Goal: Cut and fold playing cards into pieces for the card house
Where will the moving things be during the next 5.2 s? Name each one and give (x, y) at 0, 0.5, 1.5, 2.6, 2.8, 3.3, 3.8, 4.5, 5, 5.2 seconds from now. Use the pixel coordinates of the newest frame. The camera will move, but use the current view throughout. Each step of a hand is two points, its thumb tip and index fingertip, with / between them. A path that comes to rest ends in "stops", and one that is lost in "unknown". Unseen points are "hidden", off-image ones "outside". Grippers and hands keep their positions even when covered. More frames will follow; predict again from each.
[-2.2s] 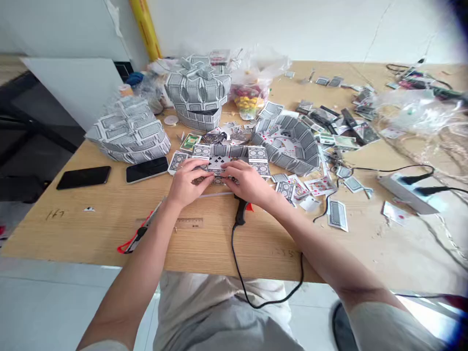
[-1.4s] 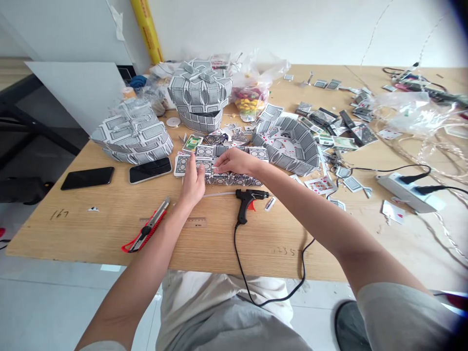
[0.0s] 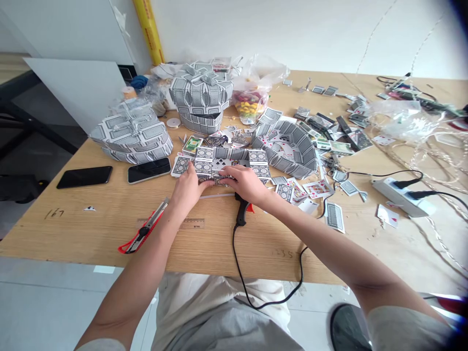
left hand: (212, 181)/(192, 160) (212, 175)/(204, 157) (215, 179)/(204, 157) (218, 174)/(208, 155) (233, 178)/(230, 164) (239, 177)/(236, 172) (240, 176)/(238, 172) (254, 180)/(255, 176) (254, 179)/(254, 179) (255, 180)/(253, 180)
right hand: (221, 180)/(218, 177) (221, 180)/(218, 180) (211, 175)/(215, 167) (248, 140)/(251, 145) (264, 144)/(260, 147) (264, 150)/(251, 147) (251, 159)/(246, 154) (260, 153)/(252, 146) (261, 153)/(252, 147) (260, 152)/(249, 151)

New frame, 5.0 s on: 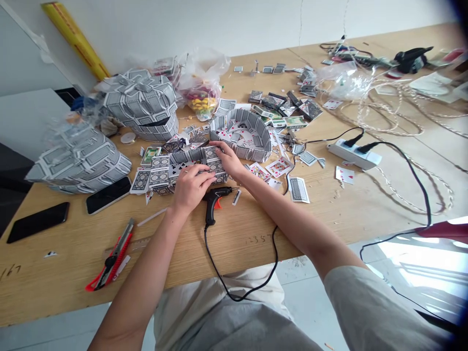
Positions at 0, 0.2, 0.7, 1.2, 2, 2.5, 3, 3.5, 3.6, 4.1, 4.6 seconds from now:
left hand: (214, 177)/(215, 176) (215, 177)/(215, 177) (199, 180)/(198, 172) (198, 180)/(198, 177) (182, 184)/(181, 174) (181, 183)/(177, 172) (167, 190)/(160, 174) stops
right hand: (216, 149)/(208, 145) (214, 148)/(205, 149) (214, 179)/(215, 170) (222, 177)/(216, 175) (221, 178)/(216, 175) (221, 178)/(216, 175) (205, 181)/(200, 175) (181, 186)/(179, 179) (180, 186)/(178, 179) (178, 188)/(177, 181) (181, 185)/(177, 179)

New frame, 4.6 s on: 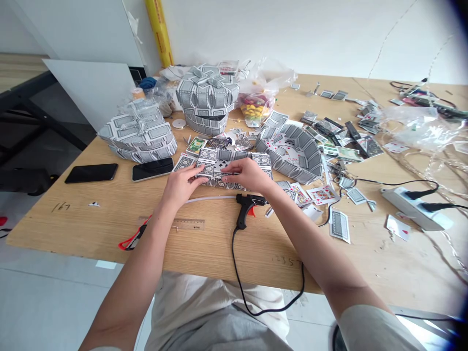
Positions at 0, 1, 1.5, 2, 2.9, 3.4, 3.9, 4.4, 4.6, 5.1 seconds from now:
left hand: (207, 179)/(206, 166) (205, 175)/(206, 166) (203, 150)/(197, 157) stops

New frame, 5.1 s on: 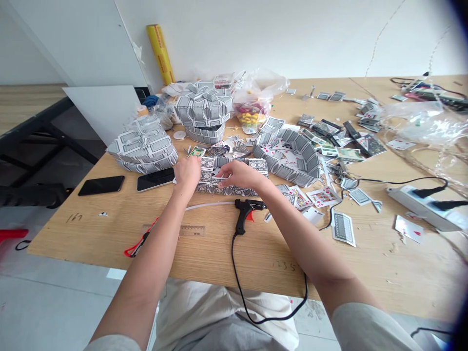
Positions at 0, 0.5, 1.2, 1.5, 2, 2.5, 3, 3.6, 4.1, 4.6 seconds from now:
left hand: (199, 158)/(195, 164) (199, 158)/(195, 164) (199, 158)/(195, 164) (199, 158)/(195, 164) (199, 158)/(195, 164) (199, 158)/(196, 164) (196, 156)/(194, 165) (206, 173)/(199, 187) (232, 187)/(235, 186) (233, 188)/(238, 188)
right hand: (219, 186)/(217, 179) (219, 186)/(217, 179) (219, 186)/(217, 179) (219, 186)/(217, 179) (219, 186)/(218, 179) (219, 186)/(218, 179) (218, 186)/(216, 177) (245, 145)/(248, 144) (255, 181)/(251, 183) (258, 192)/(256, 185)

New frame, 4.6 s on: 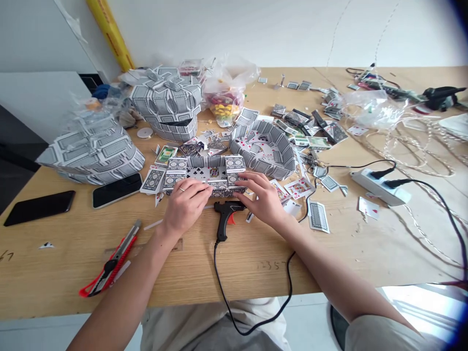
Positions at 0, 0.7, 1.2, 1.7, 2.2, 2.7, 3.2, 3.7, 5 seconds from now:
left hand: (209, 192)/(214, 192) (212, 192)/(216, 193) (212, 192)/(221, 189) (214, 192)/(222, 191) (215, 194)/(225, 191) (213, 194)/(223, 190) (215, 195)/(224, 190) (214, 195)/(223, 190) (209, 192)/(203, 205)
right hand: (236, 193)/(234, 185) (235, 193)/(234, 189) (236, 192)/(232, 188) (236, 192)/(232, 188) (235, 192)/(232, 189) (235, 193)/(233, 189) (235, 192)/(233, 189) (235, 192)/(233, 188) (264, 176)/(256, 171)

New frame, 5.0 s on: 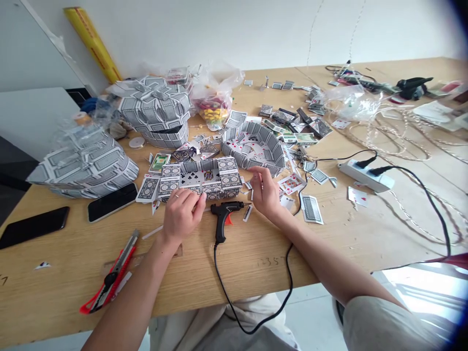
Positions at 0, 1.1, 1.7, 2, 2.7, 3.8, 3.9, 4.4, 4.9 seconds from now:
black hot glue gun with red trigger: (222, 213) (222, 213) (222, 213) (222, 213) (222, 213) (228, 225) stops
small folded playing card strip: hidden hidden hidden hidden hidden (251, 183) (251, 178) (206, 152) (206, 158)
left hand: (205, 196)/(199, 209) (217, 208)/(207, 225) (216, 206)/(205, 224) (215, 205)/(204, 223) (213, 205)/(202, 222) (222, 218)/(207, 232) (219, 213)/(204, 229) (208, 156)/(200, 154) (204, 163)/(201, 161)
right hand: (256, 176)/(248, 171) (248, 183)/(240, 178) (246, 182)/(242, 179) (244, 182)/(241, 179) (272, 166)/(266, 162) (256, 181)/(251, 186) (257, 176)/(252, 180) (210, 152)/(209, 151) (214, 158)/(211, 160)

